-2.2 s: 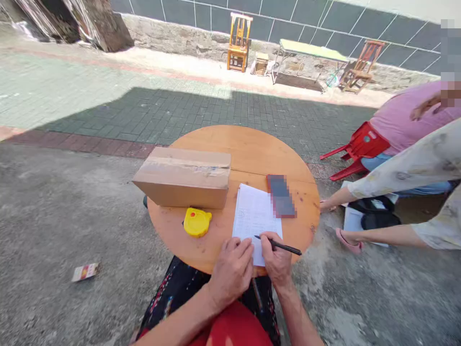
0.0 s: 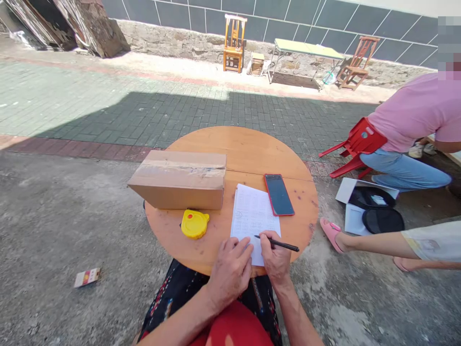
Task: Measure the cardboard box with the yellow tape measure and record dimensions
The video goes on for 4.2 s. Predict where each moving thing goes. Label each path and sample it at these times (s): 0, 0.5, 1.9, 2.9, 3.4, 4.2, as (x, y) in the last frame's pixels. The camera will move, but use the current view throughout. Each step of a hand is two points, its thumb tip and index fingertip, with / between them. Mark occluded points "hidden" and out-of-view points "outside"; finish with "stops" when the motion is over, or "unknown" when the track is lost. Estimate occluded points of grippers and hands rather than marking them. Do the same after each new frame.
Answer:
black pen: (277, 243) (279, 244) (283, 245) (272, 213) (271, 215) (269, 209)
left hand: (248, 259)/(255, 249) (248, 259)/(255, 248) (248, 258)/(255, 248) (246, 258)/(255, 250) (248, 258)/(255, 249) (240, 262)/(245, 261)
right hand: (264, 235)/(259, 239) (266, 234)/(260, 237) (270, 231)/(269, 226) (272, 222)/(267, 216) (266, 232)/(262, 224) (271, 223)/(265, 218)

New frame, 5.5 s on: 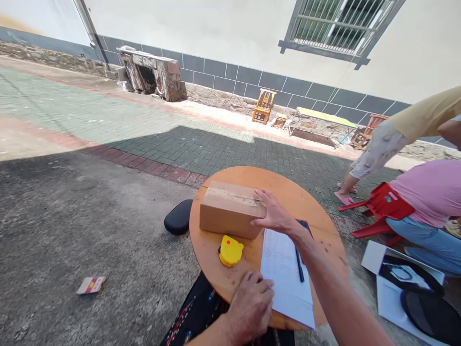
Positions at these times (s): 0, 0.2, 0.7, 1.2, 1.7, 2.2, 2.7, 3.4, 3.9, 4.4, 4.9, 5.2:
cardboard box: (232, 210) (235, 211) (250, 238) stops
yellow tape measure: (230, 251) (230, 251) (230, 251) (227, 252) (257, 260) (357, 301) (340, 268) (310, 226) (322, 233) (307, 267) (295, 292) (293, 306)
smartphone in red case: (305, 229) (305, 229) (305, 229) (305, 229) (305, 229) (305, 229) (305, 229) (317, 244) (339, 255) stops
left hand: (271, 304)/(271, 304) (271, 304)/(271, 304) (271, 304)/(273, 305) (267, 299)/(275, 286) (269, 307)/(276, 297) (273, 310)/(280, 312) (270, 282)/(277, 267) (270, 284)/(277, 267) (271, 285)/(275, 266) (274, 304)/(275, 279) (293, 286)/(290, 274) (288, 285)/(284, 273)
right hand: (254, 221)/(254, 192) (262, 219)/(257, 195) (284, 243)/(283, 235) (226, 269)/(231, 237) (259, 274)/(254, 249) (378, 310)/(358, 293) (350, 275)/(338, 263) (311, 227)/(307, 221) (328, 235)/(318, 228) (323, 270)/(306, 257) (300, 314)/(298, 274) (294, 330)/(290, 283)

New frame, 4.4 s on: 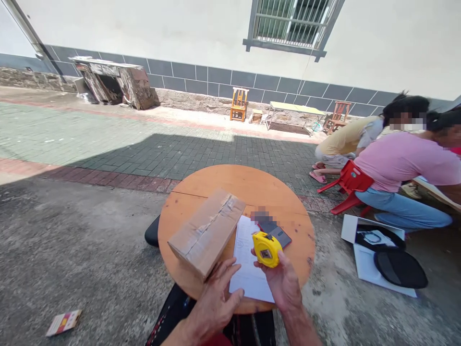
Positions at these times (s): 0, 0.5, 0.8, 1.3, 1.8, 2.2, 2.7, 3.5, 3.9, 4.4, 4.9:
yellow tape measure: (267, 249) (255, 274) (251, 287) (304, 306) (269, 238) (232, 192) (224, 215) (229, 210) (231, 209) (236, 211) (242, 206)
left hand: (238, 291)/(242, 268) (245, 270)/(250, 259) (239, 269)/(243, 260) (236, 286)/(229, 294) (202, 277)/(207, 282) (176, 263)/(183, 268) (141, 216)/(145, 222) (132, 220)/(141, 220) (136, 225)/(144, 228) (143, 222)/(150, 225) (150, 218)/(155, 217)
right hand: (278, 249)/(266, 240) (255, 294)/(259, 257) (250, 310)/(252, 268) (322, 318)/(294, 278) (288, 237)/(262, 216) (241, 177)/(231, 184) (232, 211)/(228, 208) (236, 201)/(232, 203) (239, 202)/(235, 204) (245, 203)/(238, 206) (249, 195)/(242, 200)

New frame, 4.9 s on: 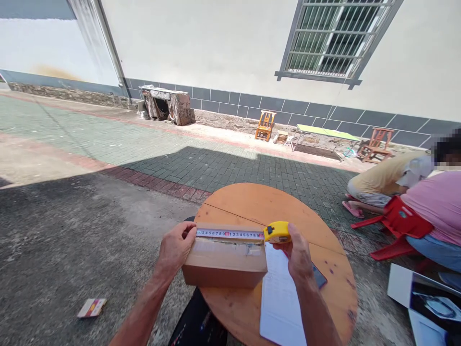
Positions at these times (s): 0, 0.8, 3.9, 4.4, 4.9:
cardboard box: (224, 256) (224, 256) (224, 256) (226, 253) (230, 225)
yellow tape measure: (278, 233) (285, 237) hidden hidden (272, 321)
left hand: (195, 228)/(196, 228) (195, 228)/(193, 241) (195, 264)/(196, 243) (197, 263)/(198, 242) (217, 203)/(215, 200)

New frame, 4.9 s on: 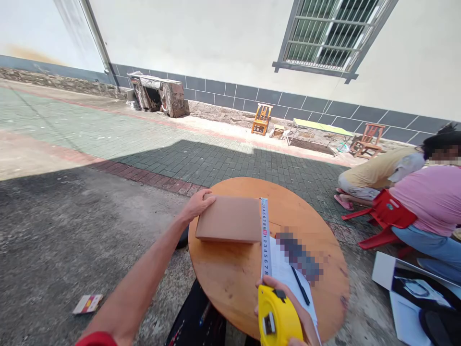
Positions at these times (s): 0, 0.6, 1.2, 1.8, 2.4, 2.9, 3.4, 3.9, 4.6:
black pen: (300, 284) (300, 284) (300, 284) (300, 284) (300, 284) (305, 289) (309, 293) (313, 296) (332, 309)
cardboard box: (229, 219) (232, 221) (228, 206) stops
yellow tape measure: (278, 316) (246, 267) (245, 272) (248, 299) (255, 315) (241, 218) (240, 202) stops
left hand: (215, 198)/(214, 194) (209, 226)/(205, 215) (209, 224)/(206, 215) (201, 222)/(193, 211) (228, 246)/(226, 239) (209, 248)/(203, 230) unknown
right hand: (294, 336)/(265, 279) (252, 265)/(241, 245) (251, 270)/(241, 250) (247, 322)/(239, 270) (260, 345)/(254, 279) (240, 233)/(239, 209) (261, 227)/(265, 218) (288, 248)/(282, 248) (331, 310)/(322, 300)

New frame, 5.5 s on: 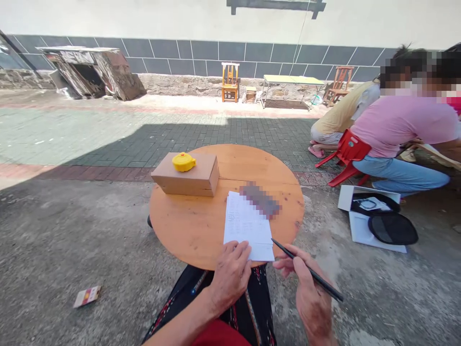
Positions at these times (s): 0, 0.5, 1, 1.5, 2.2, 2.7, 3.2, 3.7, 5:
black pen: (306, 269) (279, 240) (276, 241) stops
right hand: (294, 257)/(287, 251) (262, 230)/(258, 232) stops

